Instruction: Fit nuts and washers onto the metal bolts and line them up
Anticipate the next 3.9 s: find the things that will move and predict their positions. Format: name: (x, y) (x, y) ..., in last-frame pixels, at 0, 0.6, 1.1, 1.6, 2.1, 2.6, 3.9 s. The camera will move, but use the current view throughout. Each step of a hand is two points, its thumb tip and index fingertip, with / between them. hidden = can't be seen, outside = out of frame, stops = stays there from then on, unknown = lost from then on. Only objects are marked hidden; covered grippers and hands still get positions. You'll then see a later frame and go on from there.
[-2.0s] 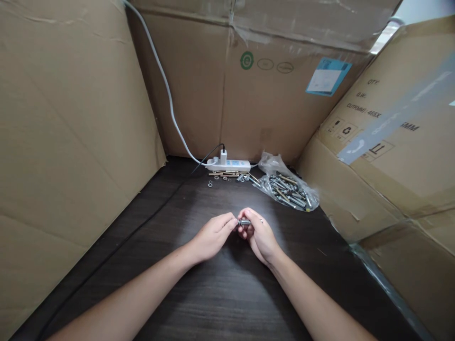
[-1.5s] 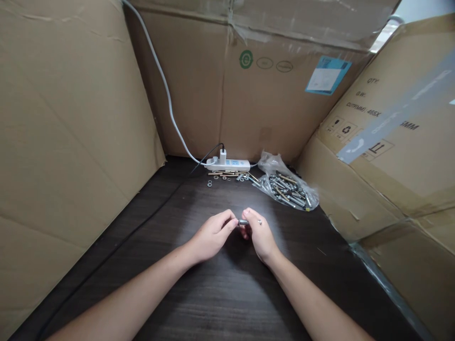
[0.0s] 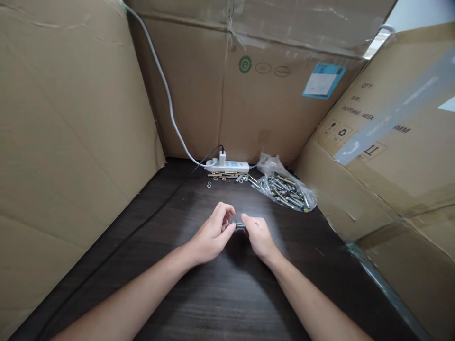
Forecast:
silver expansion bolt with nut: (240, 225) (239, 225) (233, 214) (290, 182) (286, 181) hidden hidden
left hand: (236, 223)/(234, 221) (237, 223)/(231, 233) (230, 215)/(231, 216) (226, 218)/(228, 219) (223, 219)/(226, 225) (222, 221)/(225, 226) (214, 214)/(216, 218)
right hand: (243, 213)/(251, 233) (243, 213)/(252, 232) (240, 213)/(241, 228) (290, 181)/(289, 182) (282, 180)/(280, 180) (228, 178)/(225, 177) (222, 183)/(221, 183)

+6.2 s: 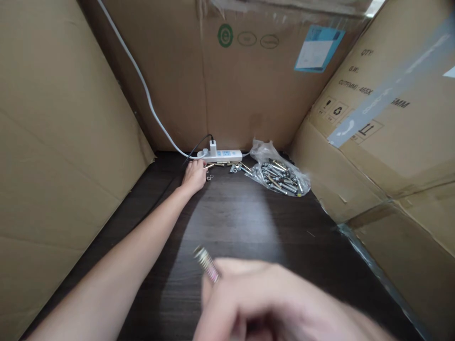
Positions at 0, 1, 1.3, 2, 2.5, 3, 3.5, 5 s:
brass-colored threaded bolt: (208, 266) (256, 195) (255, 196) (244, 211) (237, 214) (242, 218) (234, 216) (256, 205)
brass-colored metal sleeve: (209, 166) (220, 179) (225, 197) (229, 206) (235, 212) (242, 218) (232, 216) (255, 202)
left hand: (205, 169)/(205, 166) (216, 179)/(218, 178) (222, 198)/(223, 200) (225, 208)/(228, 208) (230, 214)/(227, 213) (233, 219)/(236, 219) (228, 215)/(229, 217) (214, 217)/(213, 219)
right hand: outside (246, 208)/(243, 211) (246, 208)/(242, 212) (241, 215)/(236, 212) (238, 211)/(242, 223) (239, 207)/(242, 223) (238, 212)/(242, 228) (256, 201)/(257, 211)

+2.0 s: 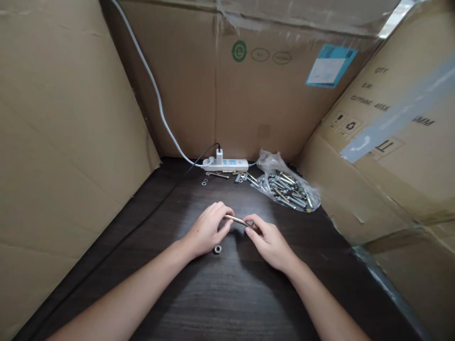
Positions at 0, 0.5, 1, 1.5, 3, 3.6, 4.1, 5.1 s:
brass-colored threaded bolt: (251, 225) (244, 229) (249, 233) (240, 230) (265, 219) (263, 220) (262, 220) (235, 235)
brass-colored metal sleeve: (235, 219) (242, 226) (249, 233) (238, 230) (264, 216) (262, 217) (261, 218) (232, 233)
left hand: (231, 221)/(234, 220) (236, 228)/(233, 226) (240, 234)/(242, 233) (234, 229)/(235, 231) (219, 230)/(217, 232) (218, 234)/(225, 230) (225, 232)/(227, 230) (230, 234)/(228, 236)
right hand: (248, 229)/(242, 225) (246, 225)/(249, 239) (247, 220)/(249, 239) (244, 227)/(248, 244) (265, 215)/(266, 227) (266, 211)/(255, 223) (262, 217)/(251, 223) (240, 234)/(241, 243)

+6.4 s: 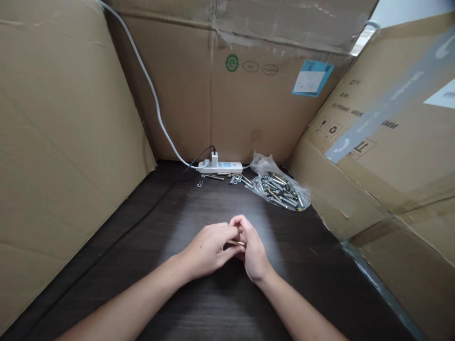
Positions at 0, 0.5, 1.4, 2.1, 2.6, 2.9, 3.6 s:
brass-colored threaded bolt: (240, 243) (239, 238) (238, 229) stops
brass-colored metal sleeve: (235, 242) (235, 232) (247, 229) stops
left hand: (242, 248)/(239, 249) (235, 237)/(232, 242) (215, 231)/(216, 233) (208, 234)/(212, 234) (211, 231)/(212, 231) (213, 242)/(219, 239) (219, 235)/(221, 232)
right hand: (247, 218)/(236, 229) (237, 223)/(236, 237) (238, 226)/(240, 237) (236, 228)/(238, 238) stops

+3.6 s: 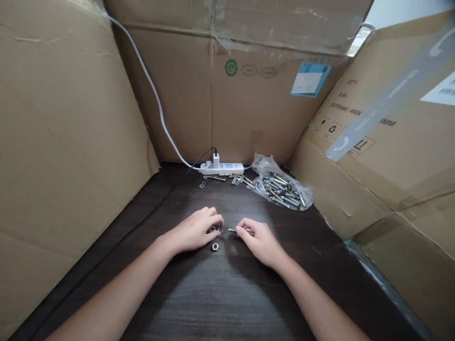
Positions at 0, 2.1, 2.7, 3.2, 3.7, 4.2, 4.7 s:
brass-colored threaded bolt: (237, 230) (234, 231) (242, 222) (244, 223) (239, 221) (242, 227) (241, 225)
flat metal washer: (212, 229) hidden hidden (233, 218) (236, 220) (235, 226) hidden
right hand: (237, 228)/(237, 236) (233, 229)/(234, 237) (236, 221)/(237, 224) (236, 221)/(232, 221) (241, 218)/(237, 224) (235, 226)/(233, 229) (234, 225)/(232, 227)

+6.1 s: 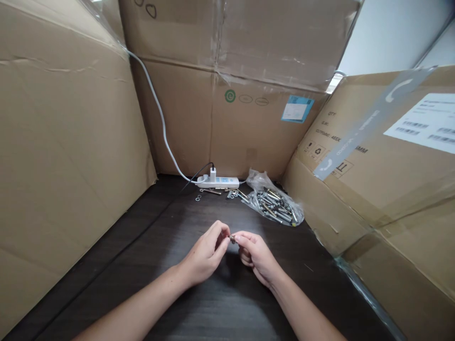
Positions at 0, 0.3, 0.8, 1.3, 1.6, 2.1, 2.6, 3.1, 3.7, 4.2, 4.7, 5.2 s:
brass-colored metal sleeve: hidden hidden hidden hidden (246, 242) (245, 244) (243, 245) (242, 242) hidden hidden (236, 245) (237, 246)
left hand: (229, 239)/(230, 240) (229, 238)/(230, 242) (227, 237)/(227, 242) (231, 241)/(234, 242) (212, 260)/(214, 252) (222, 245)/(216, 244) (228, 237)/(222, 240) (225, 236)/(223, 236) (223, 241)/(224, 246) (224, 245)/(228, 244) (223, 246)/(230, 238) (228, 244)/(226, 250)
right hand: (235, 236)/(231, 242) (236, 237)/(234, 240) (234, 240)/(231, 245) (234, 238)/(232, 244) (231, 241)/(232, 243) (229, 244)/(229, 244) (228, 244)/(228, 246) (230, 240)/(228, 245) (230, 240)/(231, 248) (233, 237)/(232, 249) (233, 235)/(231, 241) (235, 232)/(232, 242)

